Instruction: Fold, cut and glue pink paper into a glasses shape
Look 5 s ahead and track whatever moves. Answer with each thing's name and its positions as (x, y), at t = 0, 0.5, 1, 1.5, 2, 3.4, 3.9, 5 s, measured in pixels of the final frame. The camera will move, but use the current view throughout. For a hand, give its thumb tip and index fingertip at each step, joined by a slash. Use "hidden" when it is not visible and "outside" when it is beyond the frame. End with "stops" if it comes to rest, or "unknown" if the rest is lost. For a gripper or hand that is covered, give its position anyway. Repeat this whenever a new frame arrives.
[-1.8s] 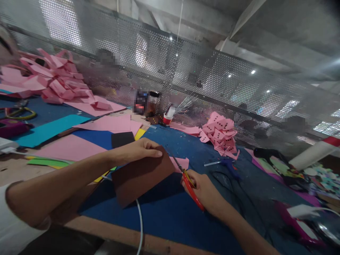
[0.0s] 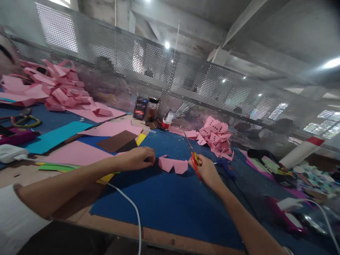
red and yellow scissors: (193, 156) (196, 158) (196, 160) (192, 164) (191, 154) (187, 172) (186, 174) (185, 174)
small brown paper strip: hidden (180, 161) (182, 169) (178, 168) (175, 171) (169, 153) stops
left hand: (152, 163)/(153, 164) (172, 165)/(170, 164) (178, 170)/(176, 170) (182, 170)/(177, 171) (176, 172)/(173, 173) (171, 153)/(168, 156) stops
right hand: (190, 161)/(191, 162) (190, 163)/(186, 165) (189, 164)/(188, 167) (186, 169)/(185, 170) (189, 161)/(188, 158) (186, 174)/(190, 176) (185, 177)/(188, 178) (186, 178)/(189, 179)

